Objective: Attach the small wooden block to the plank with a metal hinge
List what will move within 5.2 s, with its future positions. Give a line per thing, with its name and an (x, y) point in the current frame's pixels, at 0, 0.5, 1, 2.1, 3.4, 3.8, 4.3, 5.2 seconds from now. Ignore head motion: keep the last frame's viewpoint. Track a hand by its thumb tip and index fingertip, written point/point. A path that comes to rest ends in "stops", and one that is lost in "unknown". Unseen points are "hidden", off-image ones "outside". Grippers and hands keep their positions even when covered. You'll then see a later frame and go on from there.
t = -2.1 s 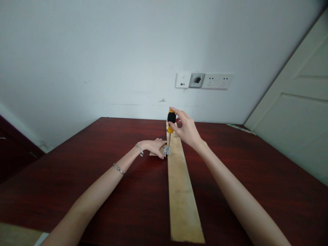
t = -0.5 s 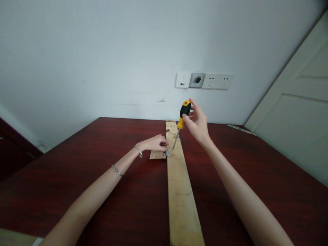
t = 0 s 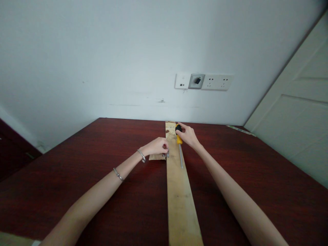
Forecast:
yellow and black screwdriver: (179, 142) (177, 147) (177, 147) (177, 148) (178, 151) (179, 151) (178, 151) (178, 144)
left hand: (167, 151)/(168, 152) (168, 151)/(168, 152) (167, 151)/(167, 151) (161, 139)/(161, 139) (94, 140)/(93, 141) (97, 141)/(96, 142) (100, 142)/(95, 143) (152, 138)/(152, 135)
right hand: (177, 131)/(177, 123) (174, 134)/(174, 127) (174, 136)/(174, 129) (173, 138)/(173, 132) (175, 142)/(175, 137) (174, 141)/(175, 137) (174, 141)/(175, 137) (176, 132)/(178, 123)

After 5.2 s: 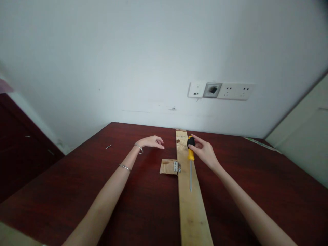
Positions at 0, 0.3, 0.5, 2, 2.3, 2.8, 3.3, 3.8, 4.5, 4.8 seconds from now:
yellow and black screwdriver: (191, 158) (194, 148) (194, 148) (186, 153) (186, 153) (186, 154) (186, 154) (187, 155) stops
left hand: (163, 148)/(163, 144) (169, 165)/(172, 153) (170, 178)/(176, 160) (174, 178)/(176, 162) stops
right hand: (190, 145)/(191, 135) (196, 138)/(202, 122) (198, 141)/(204, 121) (188, 147)/(188, 130) (189, 147)/(188, 130) (185, 150)/(186, 132) (189, 149)/(189, 127) (188, 149)/(185, 133) (190, 149)/(186, 131) (187, 150)/(184, 134)

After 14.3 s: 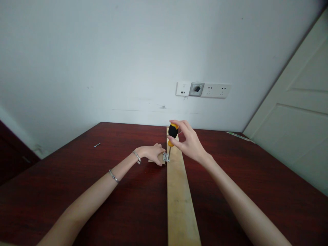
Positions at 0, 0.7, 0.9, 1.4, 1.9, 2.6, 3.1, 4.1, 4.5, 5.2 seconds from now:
yellow and black screwdriver: (171, 142) (173, 142) (173, 142) (175, 142) (176, 142) (176, 141) (176, 141) (187, 144) (191, 155) (192, 160)
left hand: (162, 167)/(165, 156) (162, 167)/(165, 155) (162, 168)/(166, 155) (162, 168)/(165, 155) (162, 168)/(166, 154) (162, 168)/(166, 154) (162, 167)/(166, 154) (161, 169)/(166, 151) (165, 165)/(170, 154) (167, 160)/(168, 162)
right hand: (172, 137)/(170, 122) (171, 136)/(170, 122) (172, 136)/(170, 121) (173, 135)/(170, 122) (172, 135)/(171, 121) (175, 134)/(172, 119) (174, 136)/(171, 119) (184, 132)/(185, 122) (186, 144)/(185, 138) (185, 148)/(186, 141)

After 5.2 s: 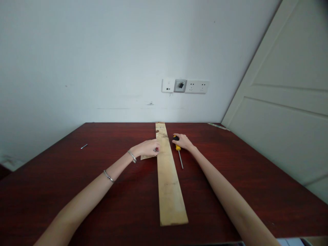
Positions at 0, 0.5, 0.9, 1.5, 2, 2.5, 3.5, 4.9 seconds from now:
left hand: (157, 153)/(158, 154) (157, 153)/(157, 153) (156, 154)/(157, 153) (157, 152)/(157, 153) (157, 153)/(157, 153) (151, 142)/(151, 142) unknown
right hand: (173, 141)/(173, 134) (173, 137)/(176, 131) (170, 154)/(170, 143) (166, 166)/(167, 152) (165, 166)/(167, 152) unknown

